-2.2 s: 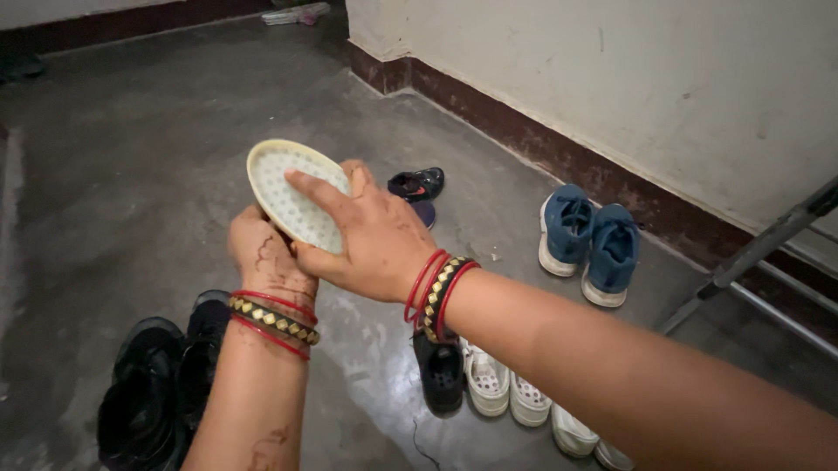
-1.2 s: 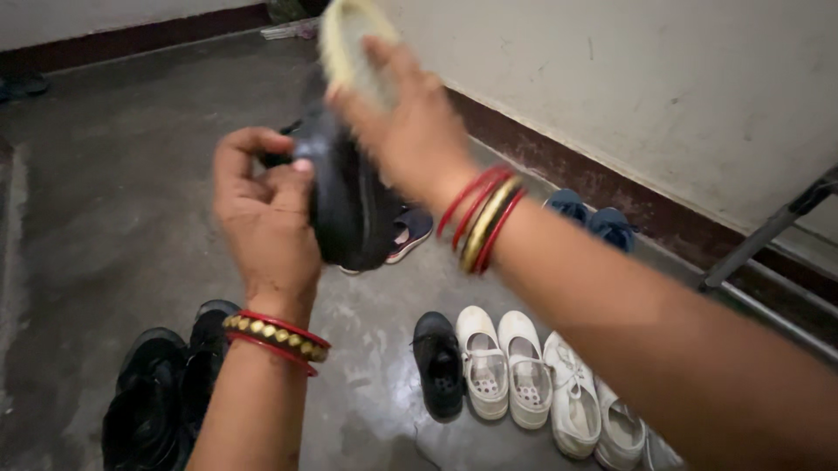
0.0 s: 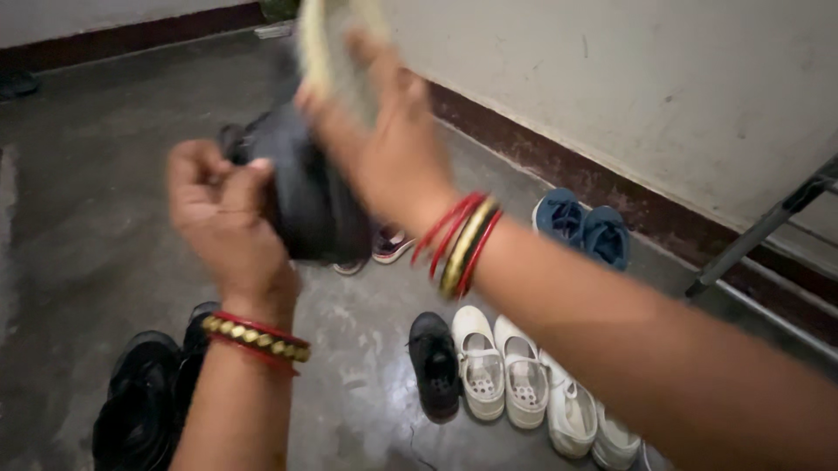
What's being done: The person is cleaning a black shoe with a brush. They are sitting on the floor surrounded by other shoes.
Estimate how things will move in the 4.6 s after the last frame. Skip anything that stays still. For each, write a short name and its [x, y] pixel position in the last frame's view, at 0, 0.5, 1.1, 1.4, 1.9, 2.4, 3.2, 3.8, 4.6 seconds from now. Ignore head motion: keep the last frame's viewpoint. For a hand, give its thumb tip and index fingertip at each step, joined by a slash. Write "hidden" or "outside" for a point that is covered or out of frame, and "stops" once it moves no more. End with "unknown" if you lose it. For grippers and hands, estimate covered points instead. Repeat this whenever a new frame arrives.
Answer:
black leather lace-up shoe: [308, 177] [263, 155] [337, 200] [240, 114] [226, 128] [270, 93] [248, 164] [325, 178] [293, 182]
cream oval scrub brush: [343, 59] [317, 80] [366, 78] [286, 156] [260, 214] [259, 166] [283, 140] [349, 125] [353, 85]
left hand: [254, 168]/[221, 169] [212, 150]/[185, 162] [294, 175]/[276, 168] [234, 168]/[222, 155] [188, 167]/[183, 148] [175, 130]/[214, 129] [199, 124]/[241, 140] [259, 130]/[282, 141] [234, 158]/[212, 151]
right hand: [303, 119]/[351, 48] [279, 140]/[336, 46] [324, 123]/[374, 68] [266, 202]/[307, 121] [242, 256]/[280, 162] [258, 224]/[285, 133] [278, 189]/[297, 112] [320, 134]/[358, 90] [332, 78]/[362, 30]

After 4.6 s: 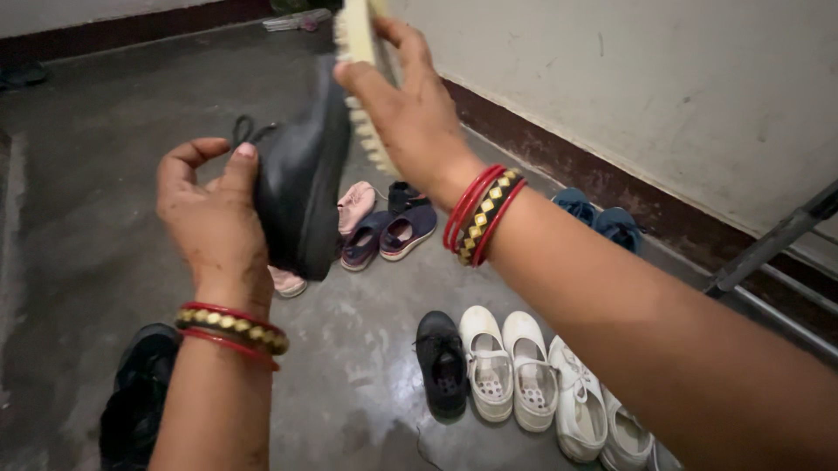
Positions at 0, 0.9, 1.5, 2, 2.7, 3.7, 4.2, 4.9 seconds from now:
black leather lace-up shoe: [304, 177] [344, 214] [384, 261] [382, 257] [331, 63] [338, 137] [275, 199] [259, 156]
cream oval scrub brush: [367, 79] [374, 136] [376, 179] [327, 142] [253, 145] [377, 31] [285, 107] [357, 48]
left hand: [245, 151]/[224, 143] [270, 162]/[276, 171] [326, 194]/[337, 202] [342, 205]/[342, 201] [224, 170]/[264, 137] [266, 183]/[296, 166] [242, 158]/[264, 147] [284, 185]/[315, 174]
right hand: [345, 71]/[376, 22] [353, 160]/[370, 105] [328, 196]/[341, 158] [341, 188]/[325, 113] [272, 213]/[203, 118] [328, 67]/outside [279, 170]/[257, 84] [332, 56]/[343, 20]

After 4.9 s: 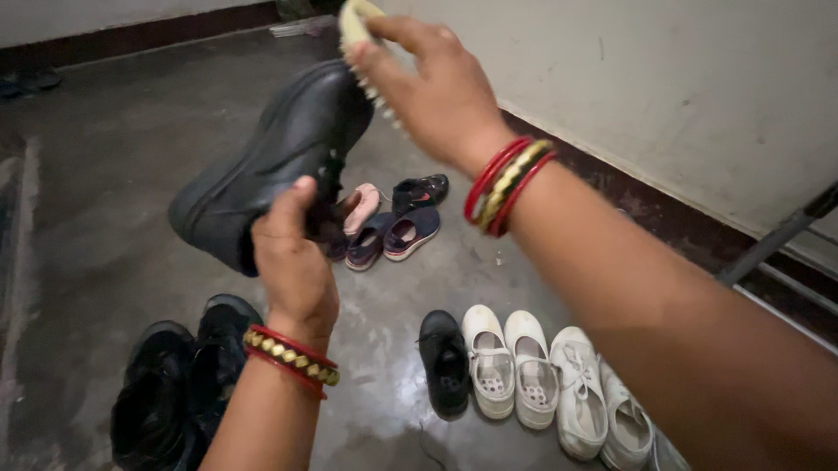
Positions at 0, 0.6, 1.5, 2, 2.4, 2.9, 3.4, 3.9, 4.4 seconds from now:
black leather lace-up shoe: [275, 157] [280, 191] [279, 173] [260, 195] [308, 162] [299, 150] [326, 156] [369, 191] [325, 163]
cream oval scrub brush: [369, 55] [347, 69] [376, 55] [318, 58] [357, 120] [358, 96] [369, 56] [376, 59] [365, 89]
left hand: [298, 185]/[327, 174] [348, 212]/[349, 207] [347, 201]/[359, 193] [342, 208]/[337, 193] [269, 184]/[298, 172] [267, 173]/[290, 161] [267, 149]/[281, 147] [315, 183]/[331, 179] [302, 182]/[318, 170]
right hand: [346, 63]/[356, 29] [319, 109]/[328, 45] [352, 25]/outside [307, 109]/[314, 27] [330, 163]/[357, 90] [331, 160]/[367, 77] [327, 82]/[354, 22] [339, 90]/[373, 22] [349, 153]/[386, 73]

